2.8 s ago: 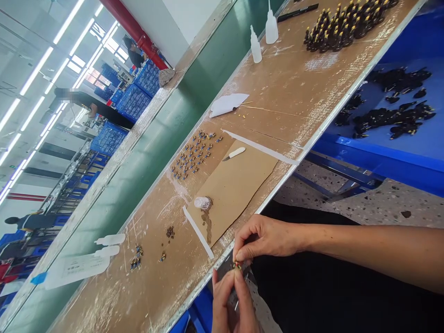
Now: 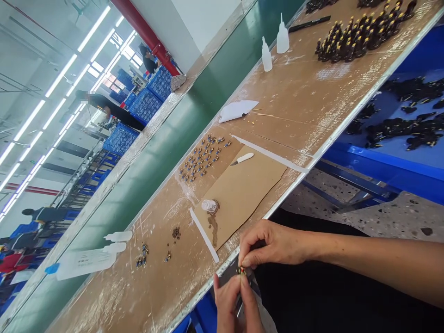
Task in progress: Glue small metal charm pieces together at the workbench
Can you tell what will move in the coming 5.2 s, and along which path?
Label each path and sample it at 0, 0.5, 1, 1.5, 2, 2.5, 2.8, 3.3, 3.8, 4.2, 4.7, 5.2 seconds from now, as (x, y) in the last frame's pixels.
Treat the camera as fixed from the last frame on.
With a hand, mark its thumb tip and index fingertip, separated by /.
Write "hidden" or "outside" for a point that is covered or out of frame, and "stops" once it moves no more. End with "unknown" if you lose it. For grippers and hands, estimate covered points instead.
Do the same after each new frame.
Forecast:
small blue and gold metal charm: (241, 270) (227, 268) (222, 273) (228, 273) (226, 272) (189, 264) (187, 265) (179, 256) (194, 186) stops
left hand: (245, 281)/(245, 280) (226, 277)/(223, 275) (223, 280)/(219, 282) (235, 284)/(230, 283) (228, 292)/(222, 279) (96, 328)/(99, 310) (179, 278)/(183, 266) (180, 266)/(177, 265) (193, 182)/(192, 188) (175, 196)/(176, 200) (163, 272)/(168, 269) (166, 257)/(171, 253)
right hand: (243, 268)/(240, 271) (228, 265)/(227, 269) (226, 266)/(225, 269) (233, 270)/(229, 270) (231, 264)/(226, 265) (234, 198)/(238, 200) (235, 197)/(238, 200) (237, 197)/(237, 202) (238, 202)/(235, 208) (240, 203)/(236, 206) (246, 209)/(243, 204) (245, 209)/(244, 203)

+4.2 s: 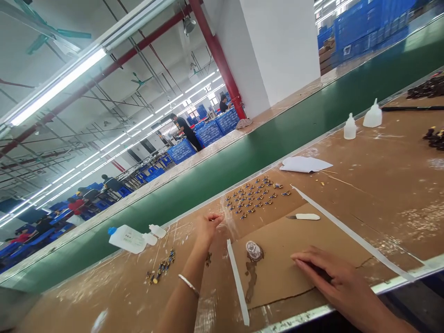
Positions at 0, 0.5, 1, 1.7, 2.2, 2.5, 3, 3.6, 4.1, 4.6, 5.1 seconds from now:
left hand: (223, 217)/(222, 221) (187, 287)/(190, 287) (192, 272)/(197, 271) (210, 283)/(215, 288) (214, 289)/(218, 296) (210, 289)/(215, 290) (211, 294)/(218, 286) (214, 305)/(221, 294) (214, 299)/(223, 285) (201, 293)/(203, 280) (194, 280)/(196, 279)
right hand: (301, 263)/(292, 264) (303, 274)/(297, 265) (304, 274)/(299, 264) (300, 271)/(295, 268) stops

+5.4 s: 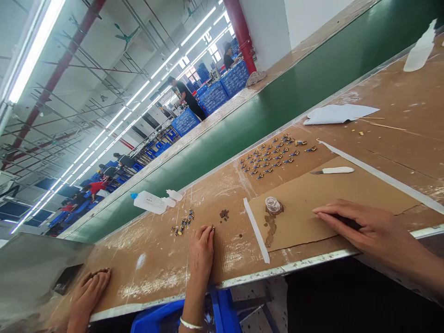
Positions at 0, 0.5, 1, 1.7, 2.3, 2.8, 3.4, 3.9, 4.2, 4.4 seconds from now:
small blue and gold metal charm: hidden hidden (213, 227) (260, 199) (267, 195) stops
left hand: (214, 232)/(215, 231) (137, 249)/(139, 239) (211, 232)/(209, 230) (261, 201)/(258, 200) (266, 195)/(263, 197) (266, 196)/(263, 198) (269, 194)/(266, 199) stops
right hand: (324, 216)/(316, 216) (326, 214)/(316, 214) (324, 214)/(315, 214) (328, 209)/(316, 210) (327, 208)/(317, 210) (329, 208)/(318, 211) stops

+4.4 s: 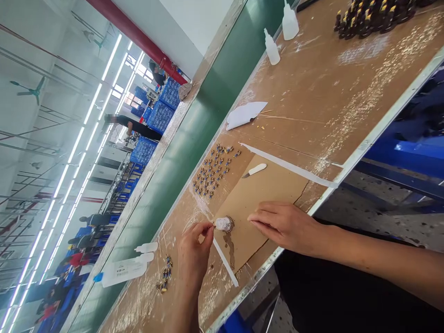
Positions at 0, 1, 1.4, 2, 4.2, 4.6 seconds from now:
small blue and gold metal charm: (214, 226) (210, 270) (210, 270) (211, 269) (248, 305) (218, 249)
left hand: (211, 228)/(214, 230) (207, 276)/(205, 277) (209, 273)/(208, 273) (209, 274)/(208, 273) unknown
right hand: (254, 222)/(251, 226) (256, 225)/(251, 227) (256, 225)/(253, 228) (256, 224)/(253, 227) (256, 296)/(250, 301) (254, 270)/(243, 273)

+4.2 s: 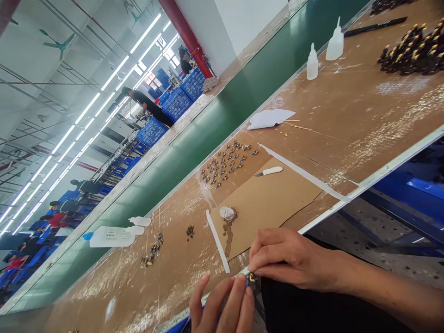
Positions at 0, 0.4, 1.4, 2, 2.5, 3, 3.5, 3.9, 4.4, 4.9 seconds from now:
small blue and gold metal charm: (250, 278) (223, 227) (202, 185) stops
tiny dark metal piece: hidden hidden hidden hidden (199, 257) (201, 266) (202, 263) (202, 261) (202, 258) (205, 257)
right hand: (258, 272)/(250, 277) (261, 250)/(248, 251) (262, 222)/(251, 220) (262, 228)/(254, 223) stops

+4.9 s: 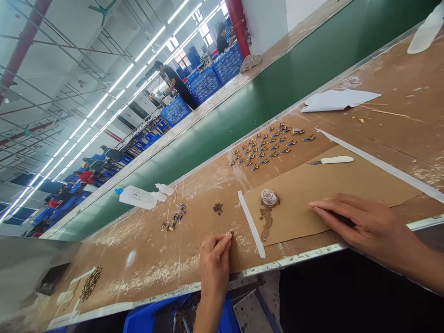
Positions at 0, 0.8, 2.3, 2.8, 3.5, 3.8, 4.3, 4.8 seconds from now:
small blue and gold metal charm: hidden hidden (164, 229) (210, 215) (254, 192) (261, 189) (255, 182) (264, 187)
left hand: (228, 243)/(233, 236) (231, 242)/(235, 237) (162, 228)/(161, 231) (209, 221)/(204, 216) (254, 195)/(248, 194) (260, 191)/(255, 191) (255, 183)/(250, 186) (263, 188)/(258, 191)
right hand: (321, 212)/(313, 208) (322, 211)/(313, 209) (320, 215)/(312, 208) (323, 209)/(312, 207) (325, 205)/(318, 207) stops

